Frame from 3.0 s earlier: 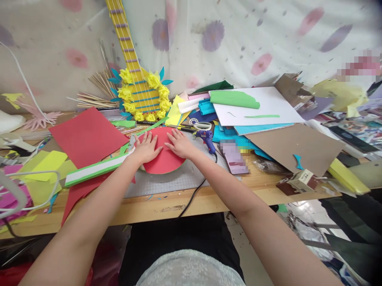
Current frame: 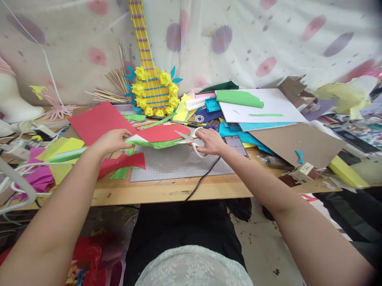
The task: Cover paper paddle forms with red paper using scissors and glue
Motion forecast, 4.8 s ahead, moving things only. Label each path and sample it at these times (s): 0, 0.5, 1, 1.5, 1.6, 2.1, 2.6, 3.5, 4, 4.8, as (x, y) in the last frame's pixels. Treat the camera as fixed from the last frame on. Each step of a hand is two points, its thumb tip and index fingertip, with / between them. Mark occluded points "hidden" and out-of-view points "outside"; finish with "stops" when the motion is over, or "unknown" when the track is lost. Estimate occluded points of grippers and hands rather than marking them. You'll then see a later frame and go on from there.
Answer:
red and green paper paddle: (154, 136) (154, 135) (153, 135) (153, 135) (153, 136) (154, 135) (153, 134) (150, 126) stops
white-handled scissors: (190, 139) (187, 140) (185, 140) (186, 140) (186, 140) (185, 139) (182, 140) (181, 133) (179, 133) (178, 132)
left hand: (133, 146)/(134, 137) (132, 144)/(135, 136) (130, 144)/(135, 135) (131, 144)/(135, 136) (132, 144)/(135, 136) (134, 144)/(136, 135) (135, 144)/(135, 134) (133, 138)/(131, 129) stops
right hand: (192, 148)/(195, 138) (190, 146)/(192, 136) (190, 146)/(192, 137) (191, 142)/(194, 137) (191, 142)/(195, 137) (191, 144)/(192, 136) (188, 144)/(189, 136) (187, 136)/(189, 129) (185, 135)/(185, 128) (185, 135)/(185, 128)

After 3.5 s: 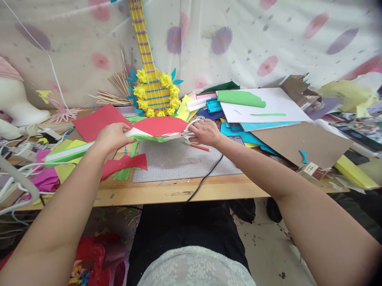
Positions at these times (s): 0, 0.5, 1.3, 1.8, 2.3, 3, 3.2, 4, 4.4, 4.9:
white-handled scissors: (181, 134) (179, 134) (178, 134) (178, 134) (178, 134) (186, 135) (186, 133) stops
blue hot glue gun: (217, 125) (217, 125) (217, 125) (217, 125) (217, 125) (217, 125) (217, 125) (208, 127) (196, 118) (176, 124)
left hand: (135, 140)/(133, 130) (138, 141)/(135, 131) (137, 142)/(133, 133) (137, 142)/(134, 133) (136, 141)/(131, 131) (143, 148)/(135, 140) (146, 151)/(138, 139) (162, 138)/(163, 137) (158, 137)/(160, 138) (156, 139)/(158, 138)
right hand: (188, 137)/(190, 130) (186, 136)/(186, 129) (186, 136)/(186, 129) (186, 135)/(185, 129) (184, 137)/(186, 132) (190, 140)/(193, 137) (190, 139)/(193, 135) (207, 135)/(211, 136) (203, 129)/(203, 136) (176, 141)/(181, 145)

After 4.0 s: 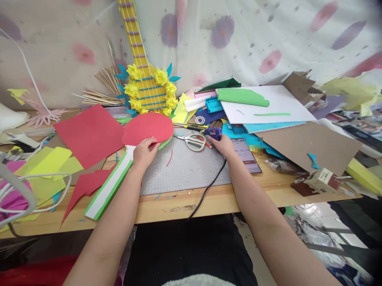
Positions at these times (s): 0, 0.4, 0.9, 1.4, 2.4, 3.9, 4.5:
blue hot glue gun: (214, 133) (206, 130) (176, 140) (172, 143) (181, 141) (198, 131) (211, 125)
left hand: (158, 143)/(159, 142) (153, 142)/(155, 143) (151, 144)/(153, 143) (150, 144)/(153, 143) (150, 144)/(153, 145) (150, 142)/(153, 142) (161, 143)/(164, 133)
right hand: (208, 138)/(212, 139) (205, 133)/(205, 140) (175, 147)/(180, 151) (170, 149)/(173, 149) (177, 146)/(180, 147) (190, 132)/(193, 140) (196, 128)/(196, 136)

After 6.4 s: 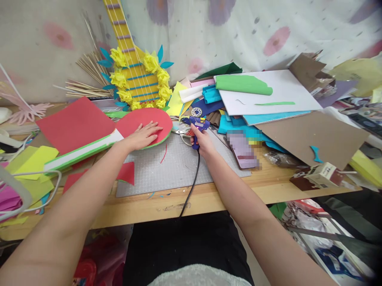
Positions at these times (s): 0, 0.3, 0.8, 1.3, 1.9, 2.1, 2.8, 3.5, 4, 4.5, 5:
blue hot glue gun: (198, 125) (198, 125) (198, 125) (198, 125) (187, 138) (186, 138) (186, 137) (186, 138) (197, 130) (214, 122) (216, 126)
left hand: (159, 136)/(163, 129) (164, 141)/(162, 127) (166, 144)/(162, 127) (164, 142)/(162, 129) (158, 143)/(161, 128) (158, 143)/(161, 128) (157, 142)/(161, 128) (159, 139)/(160, 128) (163, 141)/(161, 128) (163, 143)/(163, 131) (163, 146)/(164, 134)
right hand: (190, 123)/(191, 130) (190, 123)/(192, 130) (189, 124)/(191, 131) (188, 128)/(191, 134) (180, 145)/(185, 146) (178, 145)/(184, 147) (178, 143)/(182, 146) (179, 144)/(183, 145) (188, 135)/(193, 142) (205, 125)/(207, 132) (208, 130)/(213, 133)

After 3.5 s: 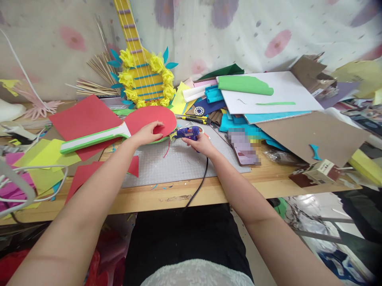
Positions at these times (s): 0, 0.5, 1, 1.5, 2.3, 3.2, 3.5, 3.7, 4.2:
white-handled scissors: (196, 129) (196, 129) (196, 129) (196, 129) (196, 129) (187, 132) (188, 133) (193, 130) (177, 135)
blue hot glue gun: (189, 133) (199, 127) (215, 120) (218, 124) (217, 128) stops
left hand: (163, 135)/(164, 125) (166, 137)/(164, 125) (166, 139)/(166, 127) (166, 141)/(168, 130) (159, 124)/(155, 125) (169, 144)/(159, 123) (163, 139)/(160, 123) (136, 123)/(140, 126) (120, 140)/(117, 124)
right hand: (181, 139)/(185, 141) (190, 131)/(195, 138) (207, 122)/(208, 129) (210, 127)/(215, 130) (195, 130)/(194, 126) (190, 136)/(192, 131) (190, 137)/(194, 134) (195, 135)/(199, 133) (179, 143)/(184, 137)

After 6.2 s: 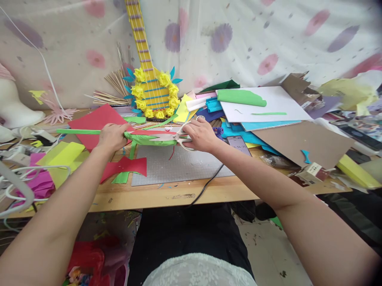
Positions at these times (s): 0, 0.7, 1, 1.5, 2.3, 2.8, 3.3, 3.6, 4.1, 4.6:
white-handled scissors: (177, 137) (180, 145) (178, 144) (176, 143) stops
left hand: (125, 134)/(130, 128) (129, 137)/(128, 126) (130, 138)/(130, 128) (130, 139)/(132, 128) (131, 139)/(132, 130) (135, 139)/(135, 132) (135, 141)/(136, 132) (138, 143)/(137, 135) stops
right hand: (181, 141)/(183, 133) (185, 148)/(186, 141) (183, 147)/(185, 141) (183, 145)/(184, 140) (183, 144)/(185, 139) (181, 144)/(182, 138) (184, 144)/(185, 139) (185, 143)/(185, 138) stops

